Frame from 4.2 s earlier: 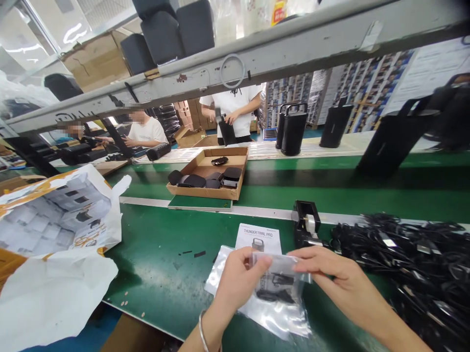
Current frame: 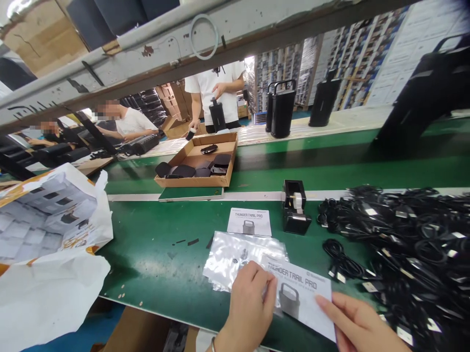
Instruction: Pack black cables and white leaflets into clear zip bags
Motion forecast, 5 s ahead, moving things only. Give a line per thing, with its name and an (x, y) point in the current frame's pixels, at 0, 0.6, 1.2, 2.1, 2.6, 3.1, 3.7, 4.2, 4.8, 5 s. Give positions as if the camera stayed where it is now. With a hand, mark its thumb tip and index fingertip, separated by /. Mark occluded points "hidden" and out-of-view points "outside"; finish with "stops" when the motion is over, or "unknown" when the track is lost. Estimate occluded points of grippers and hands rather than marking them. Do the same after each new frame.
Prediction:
clear zip bag: (244, 264) (251, 266) (250, 265) (247, 269) (233, 260) (261, 279) (262, 264) (259, 259) (257, 259) (262, 260)
white leaflet: (300, 296) (248, 261) (243, 262) (241, 263) (232, 257) (258, 280) (261, 264) (258, 255) (257, 254) (261, 257)
coiled black cable: (342, 261) (335, 249) (386, 255) (258, 274) (221, 264) (252, 285) (256, 276) stops
left hand: (268, 280)/(275, 287) (271, 274)/(277, 283) (269, 274)/(275, 283) (269, 265)/(273, 277) (218, 230)/(235, 219) (246, 250)/(246, 257) (227, 235)/(243, 229) (249, 237)/(251, 244) (248, 237)/(250, 244) (253, 242)/(254, 254)
right hand: (307, 296)/(305, 314) (321, 255)/(319, 261) (366, 253)/(363, 251) (272, 264)/(264, 280) (235, 243)/(246, 263) unknown

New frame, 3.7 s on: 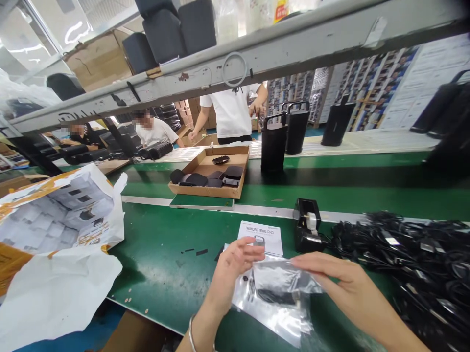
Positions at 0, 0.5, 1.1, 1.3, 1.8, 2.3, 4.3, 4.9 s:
clear zip bag: (279, 284) (274, 278) (271, 277) (277, 279) (223, 322) hidden hidden hidden
white leaflet: (278, 284) (272, 273) (271, 272) (276, 276) (223, 320) hidden hidden hidden
coiled black cable: (275, 295) (272, 293) (273, 295) (274, 296) (218, 344) hidden hidden hidden
clear zip bag: (272, 315) (272, 315) (272, 315) (272, 315) (272, 315) (272, 315) (255, 281) (255, 281)
left hand: (246, 249)/(258, 244) (264, 253)/(265, 261) (262, 253)/(264, 261) (268, 259)/(268, 272) (219, 290)/(211, 308) (189, 324)/(195, 314) (282, 297)/(283, 293) (281, 300)/(287, 301)
right hand: (305, 267)/(290, 269) (319, 231)/(320, 237) (312, 259)/(316, 268) (288, 268)/(290, 293) (278, 269)/(276, 274) (261, 251)/(261, 242) unknown

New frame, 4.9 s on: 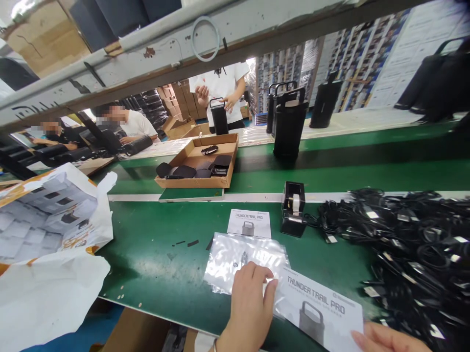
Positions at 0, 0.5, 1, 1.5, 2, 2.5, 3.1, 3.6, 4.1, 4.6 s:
clear zip bag: (242, 266) (243, 266) (246, 267) (247, 268) (246, 270) (244, 272) (237, 281) (250, 273) (261, 272) (261, 272)
white leaflet: hidden (300, 300) (247, 263) (245, 262) (245, 267) (239, 270) (209, 296) (241, 279) (256, 273) (257, 272)
coiled black cable: hidden hidden hidden (317, 255) (282, 278) (256, 281) (232, 294) (247, 276) (259, 277) (258, 276)
left hand: (268, 281)/(274, 281) (268, 282)/(273, 287) (272, 273)/(276, 281) (267, 277)/(272, 283) (273, 277)/(275, 287) (267, 271)/(271, 281) (216, 274)/(243, 230) (234, 239)/(249, 247) (221, 232)/(237, 225) (253, 243)/(251, 253)

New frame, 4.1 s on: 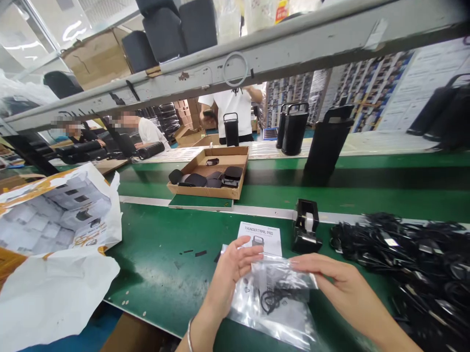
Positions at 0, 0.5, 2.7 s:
left hand: (239, 244)/(252, 239) (269, 259)/(265, 270) (211, 343)/(216, 351)
right hand: (306, 270)/(291, 273) (308, 230)/(313, 241) (255, 249)/(252, 238)

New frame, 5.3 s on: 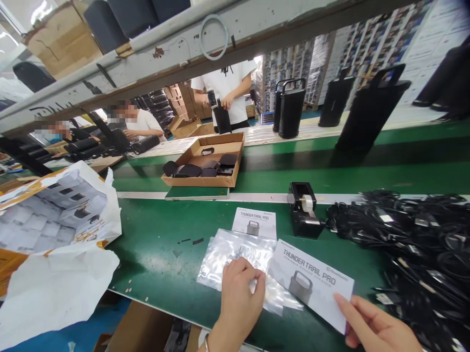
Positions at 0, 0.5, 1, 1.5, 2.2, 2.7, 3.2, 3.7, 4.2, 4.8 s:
clear zip bag: (241, 268) (243, 267) (243, 263) (251, 264) (248, 268) (247, 266) (260, 275) (269, 269) (275, 261) (271, 262)
white leaflet: hidden hidden hidden (248, 258) (245, 263) (250, 264) (259, 279) (268, 269) (273, 263) (271, 261)
coiled black cable: hidden hidden hidden hidden (299, 269) (268, 279) (247, 285) (250, 268) (259, 267) (258, 265)
left hand: (257, 275)/(264, 282) (263, 285)/(266, 283) (268, 276)/(274, 283) (275, 277)/(279, 286) (271, 272)/(275, 279) (277, 271)/(281, 279) (239, 253)/(245, 216) (247, 237)/(255, 244) (257, 240)/(254, 239) (252, 237)/(254, 238)

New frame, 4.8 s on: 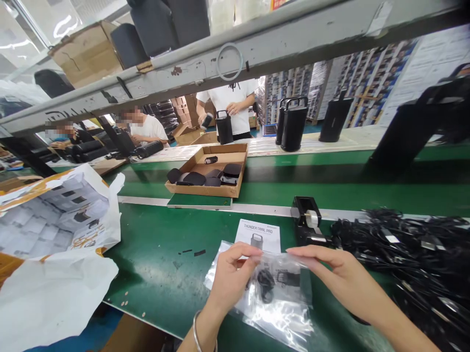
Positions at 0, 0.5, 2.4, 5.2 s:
clear zip bag: (264, 313) (264, 313) (264, 313) (237, 279)
white leaflet: (258, 237) (258, 237) (255, 236) (285, 307)
left hand: (260, 253)/(262, 253) (267, 250)/(267, 259) (179, 321)/(185, 309) (259, 290)/(265, 296)
right hand: (297, 255)/(285, 256) (323, 232)/(316, 229) (261, 248)/(261, 241) (304, 310)/(313, 324)

